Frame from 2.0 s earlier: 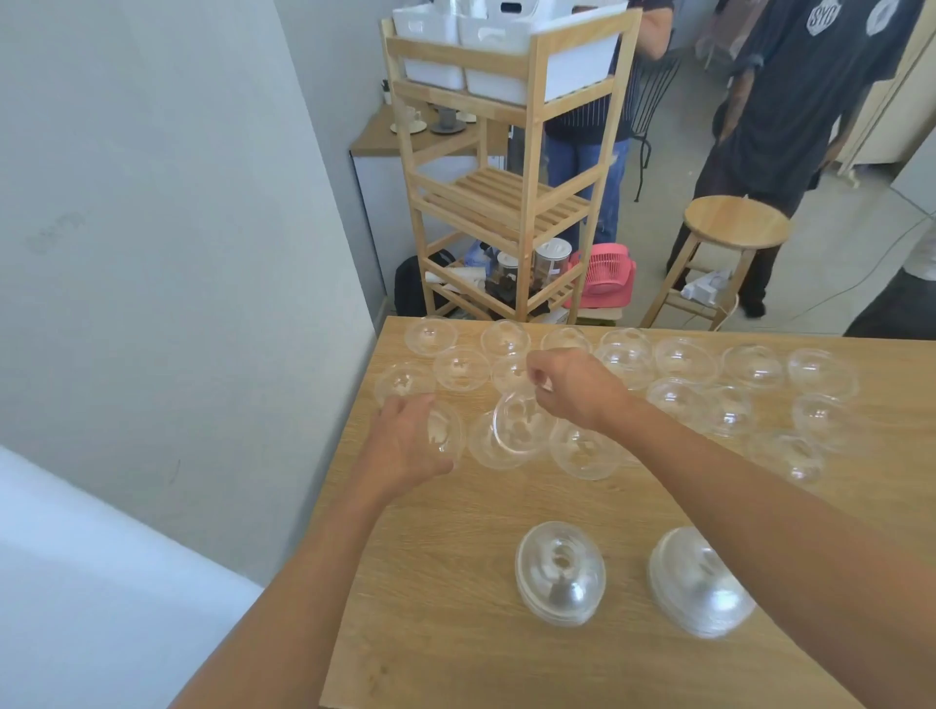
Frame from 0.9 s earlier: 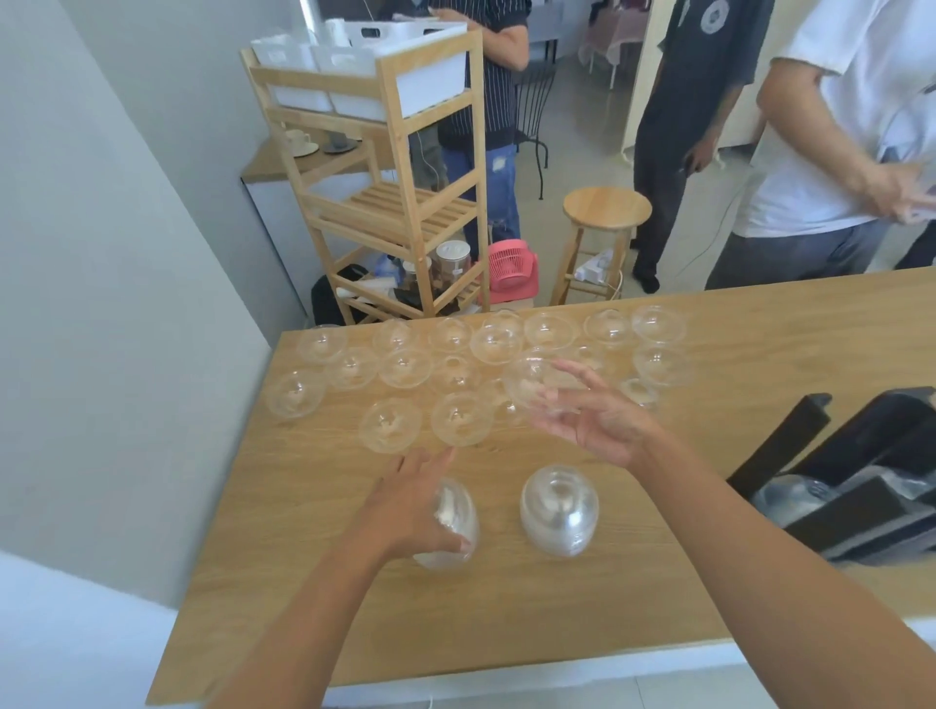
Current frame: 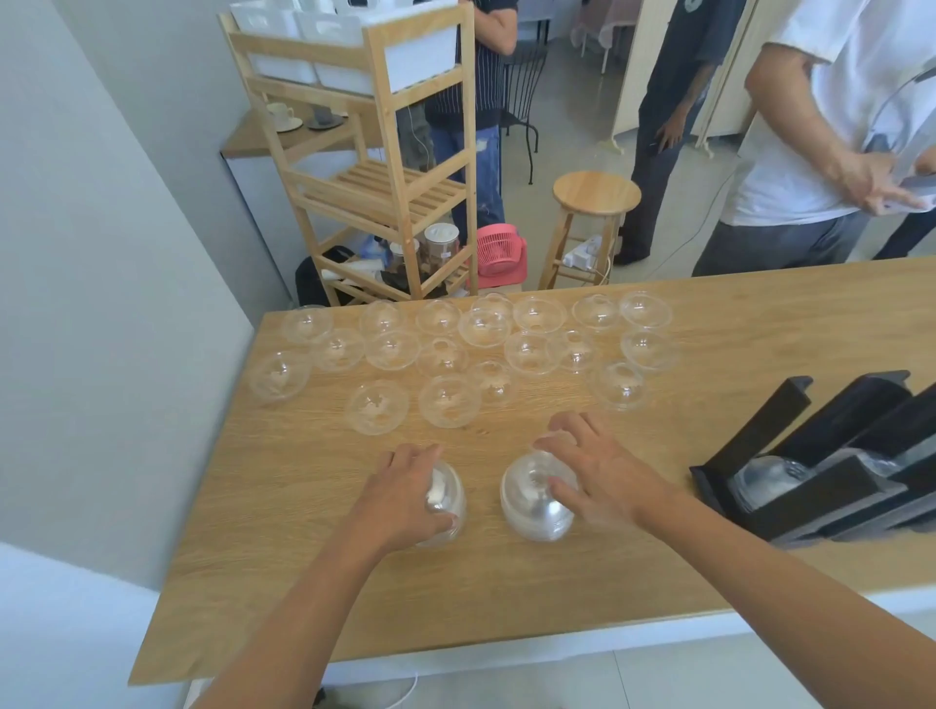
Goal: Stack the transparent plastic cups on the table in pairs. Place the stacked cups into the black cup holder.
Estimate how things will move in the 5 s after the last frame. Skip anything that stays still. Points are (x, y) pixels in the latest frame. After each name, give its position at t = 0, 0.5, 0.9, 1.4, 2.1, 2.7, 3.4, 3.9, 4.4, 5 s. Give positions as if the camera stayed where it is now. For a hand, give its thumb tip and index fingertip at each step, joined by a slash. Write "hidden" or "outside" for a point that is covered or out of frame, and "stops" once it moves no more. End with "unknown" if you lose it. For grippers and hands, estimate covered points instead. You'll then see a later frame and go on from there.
clear plastic dome lid: (540, 488) (520, 491) hidden hidden hidden hidden hidden hidden hidden hidden
stack of clear dome lids: (538, 498) (520, 498) (506, 486) (508, 481) (531, 479) (568, 470) (580, 470) (578, 445) (783, 293) outside
left hand: (457, 515)/(439, 436) (457, 518)/(439, 438) (457, 519)/(441, 440) (453, 525)/(441, 440) (462, 526)/(419, 410) (564, 442)/(518, 443) (603, 453)/(563, 456) (596, 431)/(576, 428) (790, 240)/(778, 266) outside
right hand: (545, 480)/(537, 443) (545, 516)/(526, 461) (512, 504)/(505, 465) (498, 507)/(477, 455) (512, 494)/(522, 421) (566, 496)/(563, 421) (584, 503)/(581, 452) (600, 425)/(585, 428) (865, 261)/(807, 295) outside

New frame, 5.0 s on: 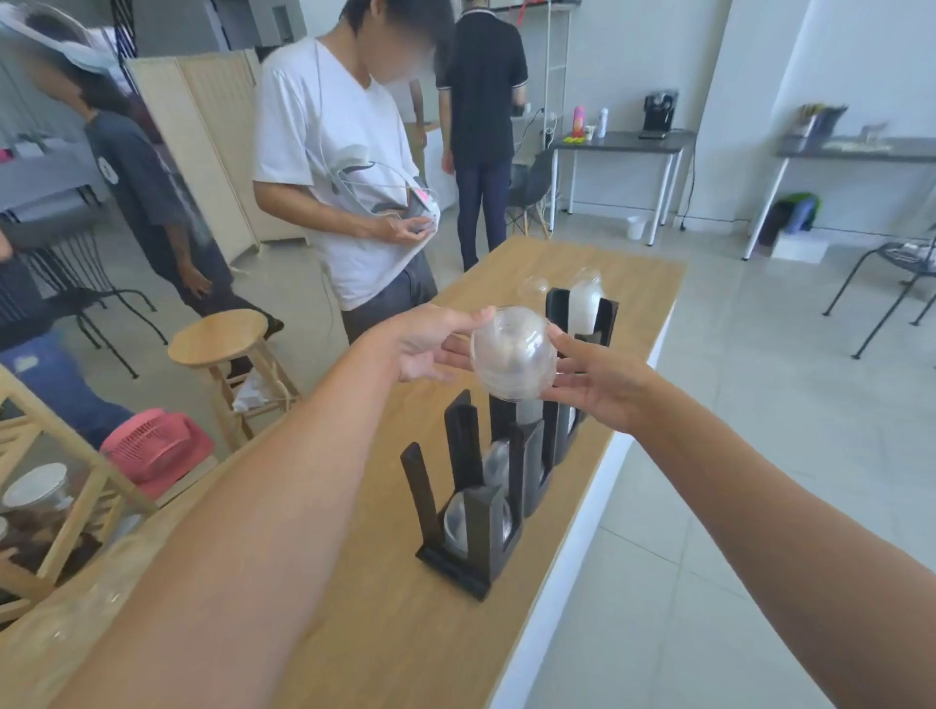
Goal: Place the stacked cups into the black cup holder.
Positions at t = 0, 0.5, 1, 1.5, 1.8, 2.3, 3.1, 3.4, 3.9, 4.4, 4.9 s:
stack of clear dome lids: (513, 354) (515, 378) (511, 400) (507, 428) (508, 441) stops
left hand: (499, 316)/(490, 341) (499, 337)/(501, 356) (501, 364)/(499, 383) (497, 389)/(499, 415) (497, 407)/(490, 419) (479, 382)/(469, 406) (192, 604)/(188, 604) outside outside outside outside
right hand: (543, 335)/(533, 354) (545, 356)/(553, 389) (537, 387)/(558, 414) (536, 414)/(555, 436) (538, 430)/(552, 446) (552, 446)/(554, 459) (334, 659)/(353, 667) outside outside outside outside

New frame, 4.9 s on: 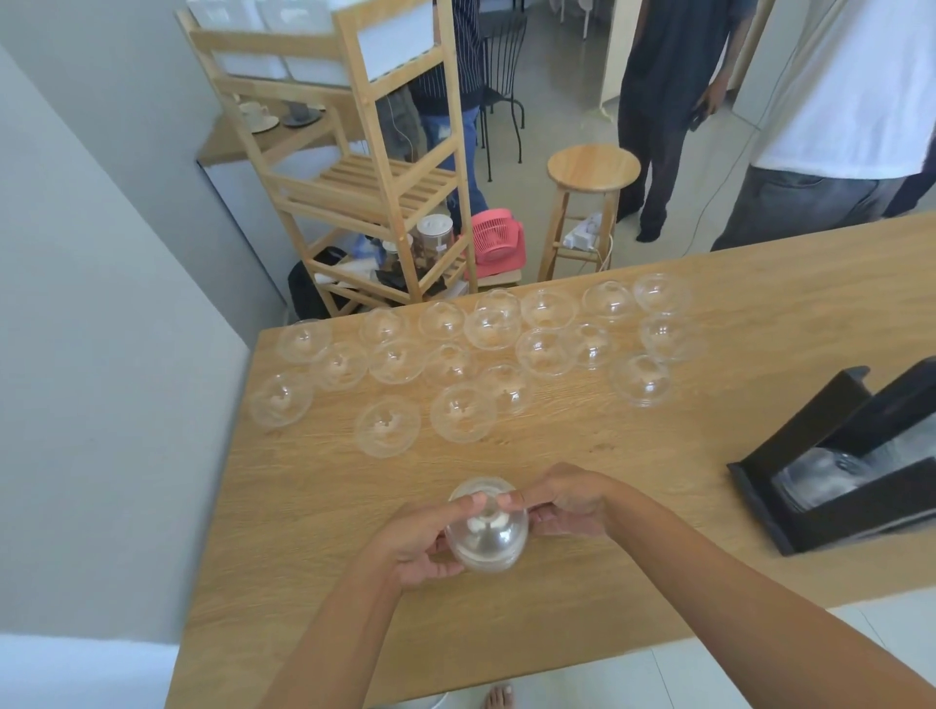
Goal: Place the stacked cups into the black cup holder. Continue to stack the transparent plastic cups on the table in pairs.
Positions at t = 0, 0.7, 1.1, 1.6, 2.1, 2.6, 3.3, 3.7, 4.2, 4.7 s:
stack of clear dome lids: (487, 523) (532, 491) (713, 343) outside outside (895, 430) (842, 466) (825, 475) stops
left hand: (494, 504)/(483, 510) (532, 472)/(527, 479) (741, 292)/(721, 318) outside outside outside/(896, 386) (928, 435)/(835, 424) (907, 447)/(819, 436) (881, 393)/(834, 397) (725, 382)/(713, 382)
right hand: (498, 513)/(499, 514) (540, 472)/(538, 486) (773, 309)/(742, 338) outside outside outside (927, 485)/(906, 517) (908, 500)/(888, 529) (921, 513)/(914, 534) (805, 559)/(794, 574)

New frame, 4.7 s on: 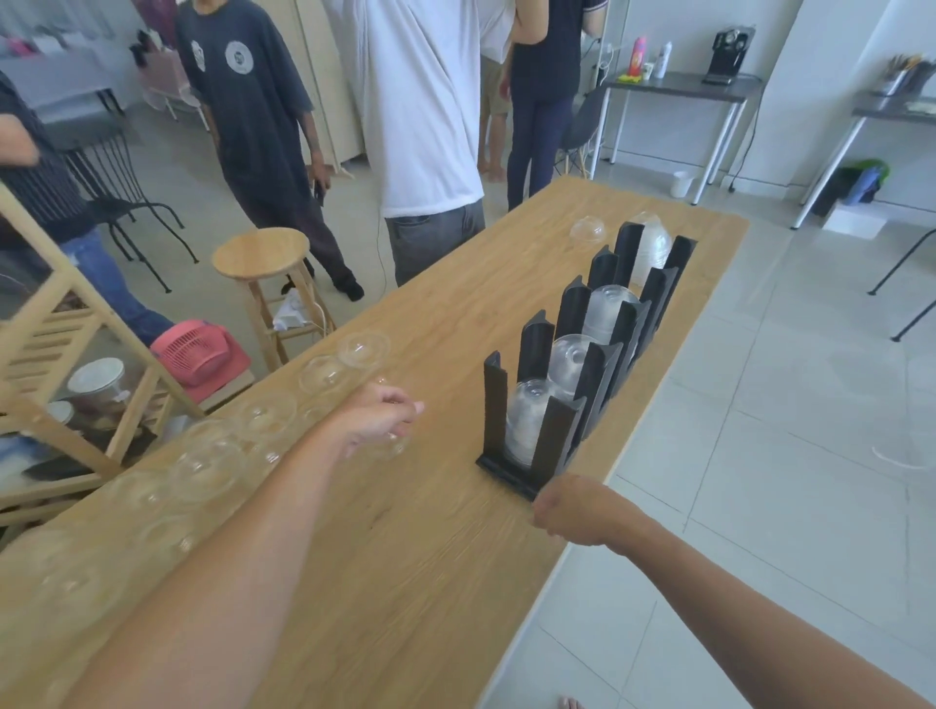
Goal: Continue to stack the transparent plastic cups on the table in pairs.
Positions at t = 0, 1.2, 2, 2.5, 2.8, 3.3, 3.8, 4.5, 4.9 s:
clear plastic dome lid: hidden (202, 585) (199, 641) outside (269, 700) outside stops
clear plastic dome lid: (251, 524) (251, 524) (251, 524) (248, 530) (263, 539) (346, 594) (388, 594) (386, 589) (382, 581)
clear plastic dome lid: (95, 694) (95, 694) (95, 694) (95, 694) (95, 694) (95, 694) (95, 694) (116, 654) (218, 697)
left hand: (424, 408)/(418, 411) (239, 626)/(211, 594) (190, 653)/(205, 649) (247, 704)/(218, 681) outside/(263, 647) outside/(252, 670) (267, 705)/(183, 641) (165, 678)/(126, 588) outside/(157, 664)
right hand: (536, 508)/(540, 521) (275, 532)/(256, 506) (285, 534)/(256, 533) (267, 532)/(207, 535) (282, 558)/(224, 544) (358, 646)/(299, 591) (402, 644)/(334, 598) (402, 638)/(334, 594) (400, 633)/(330, 590)

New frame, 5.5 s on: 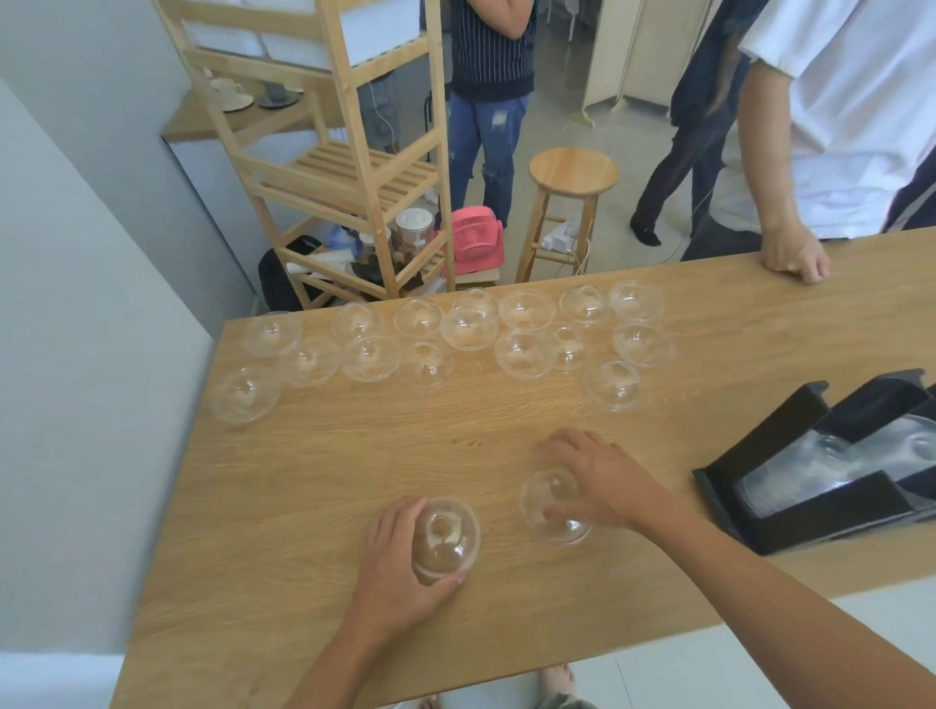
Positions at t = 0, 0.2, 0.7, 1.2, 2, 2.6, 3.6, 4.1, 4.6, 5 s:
clear plastic dome lid: (443, 541) (443, 541) (443, 541) (443, 541) (442, 512) stops
clear plastic dome lid: (443, 537) (444, 537) (445, 533) (444, 531) (442, 510) (443, 510) (443, 510) (443, 510) hidden hidden
clear plastic dome lid: (613, 384) (613, 384) (614, 377) (601, 404) (557, 489) stops
clear plastic dome lid: (524, 352) (524, 352) (524, 352) (524, 352) (524, 352) (524, 352) (524, 383) (543, 404) (530, 394) (551, 410)
clear plastic dome lid: (424, 364) (424, 364) (424, 364) (424, 364) (424, 364) (424, 364) (430, 361) (437, 396) (445, 474) (444, 513)
left hand: (467, 576)/(428, 502) (468, 574)/(431, 498) (470, 571)/(434, 497) (468, 569)/(433, 496) (467, 542)/(427, 473) (439, 470)/(404, 419) (446, 376)/(427, 323) (451, 422)/(440, 365) (457, 512)/(450, 426) (457, 548)/(448, 464)
right hand: (540, 512)/(534, 444) (585, 413)/(592, 382) (614, 396)/(617, 365) (586, 438)/(593, 379) (559, 534)/(528, 456) (540, 380)/(538, 352) (519, 423)/(495, 353) (553, 437)/(503, 387) (504, 414)/(517, 365) (524, 430)/(536, 367)

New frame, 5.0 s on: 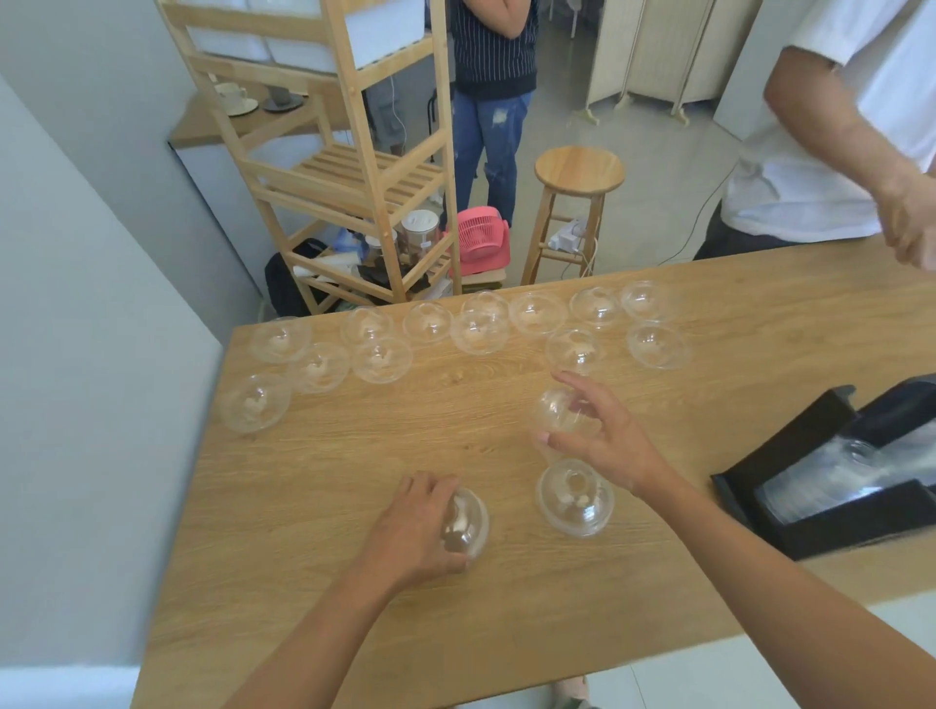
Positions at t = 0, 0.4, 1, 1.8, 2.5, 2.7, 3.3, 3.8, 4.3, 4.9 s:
clear plastic dome lid: (566, 417) (589, 470) (605, 511) (563, 486) (577, 478) (577, 478) (577, 478) (577, 478) hidden hidden
clear plastic dome lid: (480, 330) (480, 330) (480, 330) (480, 330) (483, 333) (491, 348) (444, 416) (438, 417) (451, 499) (450, 508)
clear plastic dome lid: (575, 348) (575, 348) (575, 348) (575, 348) (575, 348) (575, 348) (573, 347) (557, 368) (566, 469) (570, 475)
left hand: (471, 557)/(461, 471) (472, 557)/(462, 472) (477, 555)/(462, 470) (469, 484)/(441, 422) (481, 354)/(483, 350) (496, 361)/(503, 364) (476, 439)/(448, 394) (459, 429)/(424, 387) (473, 520)/(439, 448) (473, 538)/(436, 465)
right hand: (540, 438)/(550, 373) (560, 492)/(593, 430) (585, 563)/(606, 484) (561, 534)/(563, 473) (579, 528)/(576, 462) (584, 471)/(591, 411) (555, 376)/(573, 328) (545, 398)/(565, 343) (570, 512)/(553, 428) (575, 522)/(558, 438)

